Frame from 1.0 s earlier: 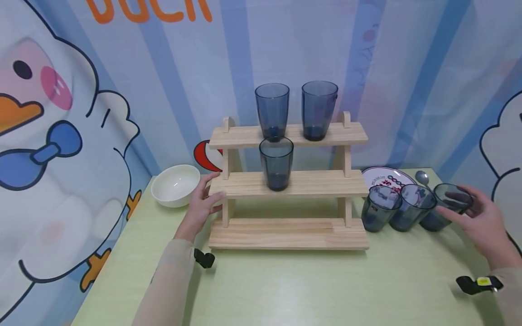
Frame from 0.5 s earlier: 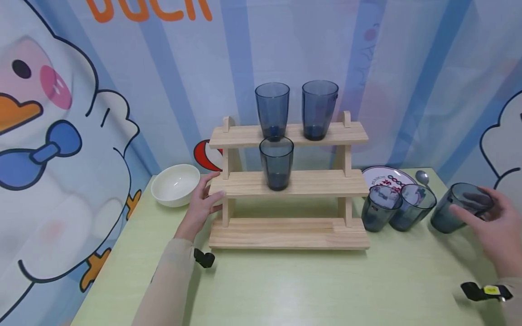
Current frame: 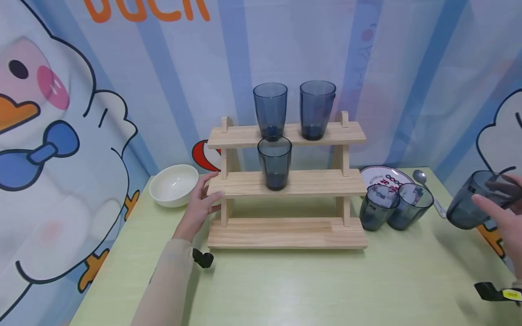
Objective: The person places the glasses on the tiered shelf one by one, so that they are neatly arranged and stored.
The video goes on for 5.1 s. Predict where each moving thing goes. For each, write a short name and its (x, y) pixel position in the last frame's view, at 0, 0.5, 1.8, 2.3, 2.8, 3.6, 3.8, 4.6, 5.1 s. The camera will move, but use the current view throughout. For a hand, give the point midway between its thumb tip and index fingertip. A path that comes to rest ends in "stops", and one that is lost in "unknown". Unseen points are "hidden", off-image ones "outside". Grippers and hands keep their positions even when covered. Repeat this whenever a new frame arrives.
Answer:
dark blue-gray glass: (477, 199) (477, 189) (386, 173) (352, 169) (332, 165) (319, 163) stops
right hand: (475, 182) (475, 171) (378, 158) (345, 153) (325, 150) (313, 147) (312, 147) (315, 149) (342, 153)

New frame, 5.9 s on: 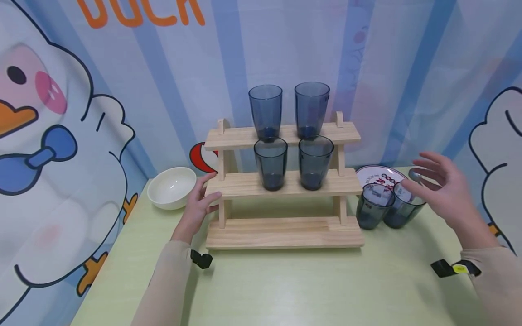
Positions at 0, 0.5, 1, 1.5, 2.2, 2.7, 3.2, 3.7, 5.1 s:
dark blue-gray glass: (404, 206) (404, 206) (404, 206) (403, 205) (405, 207) (412, 211) (430, 207) (414, 207) (329, 211)
right hand: (398, 165) (403, 179) (398, 189) (394, 190) (394, 192) (403, 196) (420, 192) (402, 192) (322, 199)

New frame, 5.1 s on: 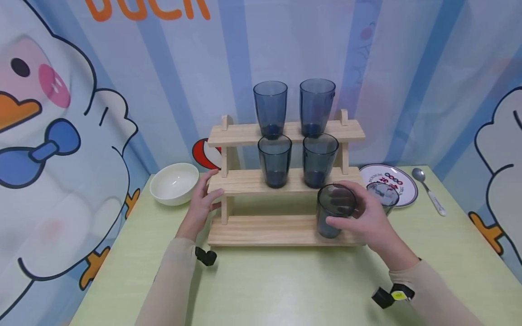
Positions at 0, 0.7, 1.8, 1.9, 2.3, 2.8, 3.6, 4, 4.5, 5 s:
dark blue-gray glass: (334, 210) (301, 210) (282, 213) stops
right hand: (325, 197) (294, 198) (276, 201) (275, 201) (273, 203) (274, 203) (292, 205) (316, 205) (351, 198) (373, 188)

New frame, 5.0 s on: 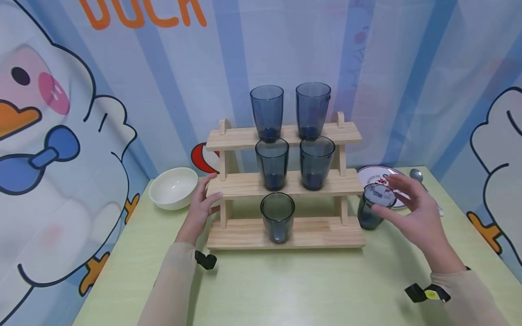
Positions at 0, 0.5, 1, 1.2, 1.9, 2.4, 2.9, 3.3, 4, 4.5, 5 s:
dark blue-gray glass: (375, 206) (375, 206) (375, 207) (376, 208) (389, 216) (396, 218) (382, 216) (364, 213) (337, 213) (325, 214) hidden
right hand: (370, 189) (370, 189) (368, 192) (369, 193) (381, 198) (387, 199) (374, 201) (357, 200) (331, 200) (319, 201) unknown

